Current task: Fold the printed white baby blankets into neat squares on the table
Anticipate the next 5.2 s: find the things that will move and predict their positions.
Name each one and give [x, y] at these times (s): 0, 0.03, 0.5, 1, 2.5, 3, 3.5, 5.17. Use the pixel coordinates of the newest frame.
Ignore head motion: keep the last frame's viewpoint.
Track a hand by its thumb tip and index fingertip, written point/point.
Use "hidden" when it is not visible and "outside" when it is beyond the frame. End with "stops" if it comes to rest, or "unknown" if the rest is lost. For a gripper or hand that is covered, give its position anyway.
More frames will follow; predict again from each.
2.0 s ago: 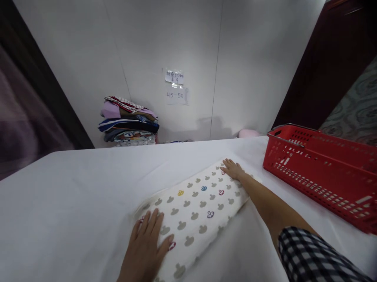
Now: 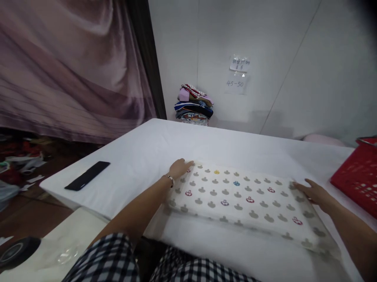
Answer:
printed white baby blanket: [240, 199] [240, 199] [241, 198] [234, 186] [230, 187] [229, 188] [228, 186] [220, 183]
left hand: [192, 162]/[186, 164] [193, 162]/[186, 164] [195, 160]/[188, 162] [191, 153]/[186, 152] [196, 178]/[194, 166] [194, 172]/[194, 167] [189, 176]/[187, 167] [185, 160]/[179, 159]
right hand: [292, 181]/[303, 179] [291, 180]/[302, 179] [288, 175]/[293, 173] [274, 168]/[279, 166] unknown

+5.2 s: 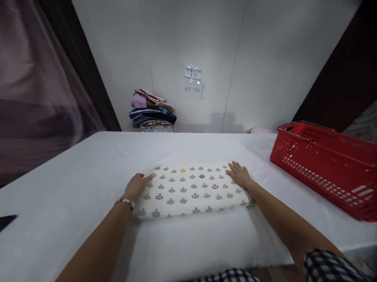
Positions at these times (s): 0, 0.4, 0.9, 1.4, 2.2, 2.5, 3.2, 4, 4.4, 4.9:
printed white baby blanket: [196, 190] [195, 189] [197, 188] [198, 188] [199, 188] [197, 190] [202, 189] [204, 173] [206, 172] [208, 176]
right hand: [228, 171]/[229, 164] [208, 173]/[209, 164] [188, 172]/[189, 164] [183, 182]/[183, 172] [194, 182]/[196, 171] [229, 176]/[230, 167] [239, 166]/[242, 165] [240, 162]/[247, 160] [242, 175]/[248, 168] [251, 184]/[254, 176]

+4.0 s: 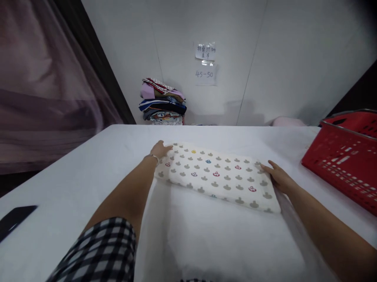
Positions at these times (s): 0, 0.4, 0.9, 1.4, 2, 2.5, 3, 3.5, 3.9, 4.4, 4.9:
printed white baby blanket: [213, 174] [214, 175] [217, 180] [223, 195] [213, 189] [213, 189] [214, 187] stops
left hand: [172, 146]/[164, 142] [194, 191]/[200, 177] [198, 188]/[207, 175] [181, 205]/[194, 192] [155, 173]/[154, 174] [159, 172]/[155, 172] [155, 162]/[157, 165] [158, 167]/[159, 167] [156, 168]/[157, 169] [158, 167]/[158, 168] [160, 160]/[160, 165]
right hand: [259, 165]/[268, 161] [261, 184]/[270, 173] [274, 200]/[278, 185] [284, 223]/[286, 199] [212, 220]/[209, 199] stops

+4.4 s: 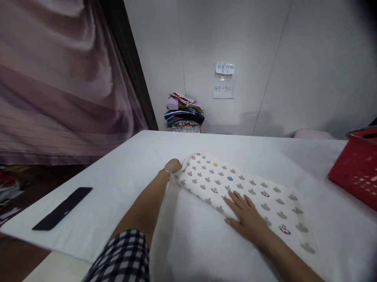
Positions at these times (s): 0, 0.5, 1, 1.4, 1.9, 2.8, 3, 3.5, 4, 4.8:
printed white baby blanket: [232, 189] [232, 189] [234, 191] [231, 193] [231, 191] [237, 194] [238, 199] [208, 178] [201, 180] [203, 176]
left hand: [180, 168]/[180, 168] [182, 161]/[182, 166] [194, 167]/[192, 161] [194, 167]/[191, 160] [192, 164]/[191, 157] [247, 233]/[258, 213] [248, 234]/[256, 213] [222, 201]/[222, 191] [199, 189]/[201, 184] [179, 172]/[176, 169]
right hand: [229, 218]/[224, 198] [228, 219]/[224, 199] [228, 220]/[224, 198] [231, 185]/[231, 171] [269, 188]/[271, 176] [316, 218]/[319, 199] [320, 214]/[319, 191] [200, 147]/[204, 136] [194, 166]/[192, 164] [218, 160]/[219, 159]

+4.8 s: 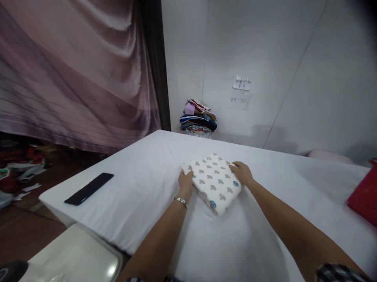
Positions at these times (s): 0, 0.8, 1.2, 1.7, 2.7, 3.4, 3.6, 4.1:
printed white baby blanket: [214, 179] [215, 181] [214, 184] [215, 185] [214, 179] [218, 180] [233, 188] [235, 187]
left hand: [193, 172]/[190, 169] [209, 174]/[206, 168] [202, 171]/[202, 165] [192, 165]/[192, 167] [190, 166]/[191, 168] [194, 175]/[193, 178] [207, 195]/[202, 199] [219, 215]/[228, 202]
right hand: [231, 167]/[231, 165] [211, 177]/[213, 169] [207, 164]/[206, 159] [206, 162]/[203, 159] [213, 174]/[211, 168] [238, 183]/[248, 172] [257, 178]/[261, 170] [267, 214]/[270, 196]

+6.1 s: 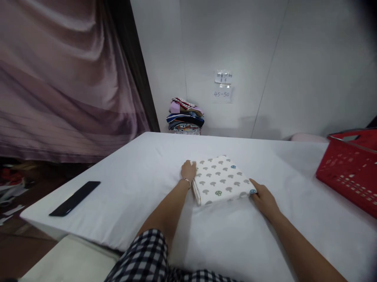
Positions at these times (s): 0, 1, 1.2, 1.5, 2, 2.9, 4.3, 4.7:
printed white baby blanket: [220, 179] [237, 187] stops
left hand: [195, 163]/[191, 162] [207, 182]/[204, 183] [208, 184]/[209, 180] [216, 193]/[218, 190] [215, 194]/[217, 194] [213, 195]/[215, 194] [204, 191]/[210, 188] [206, 179]/[205, 186]

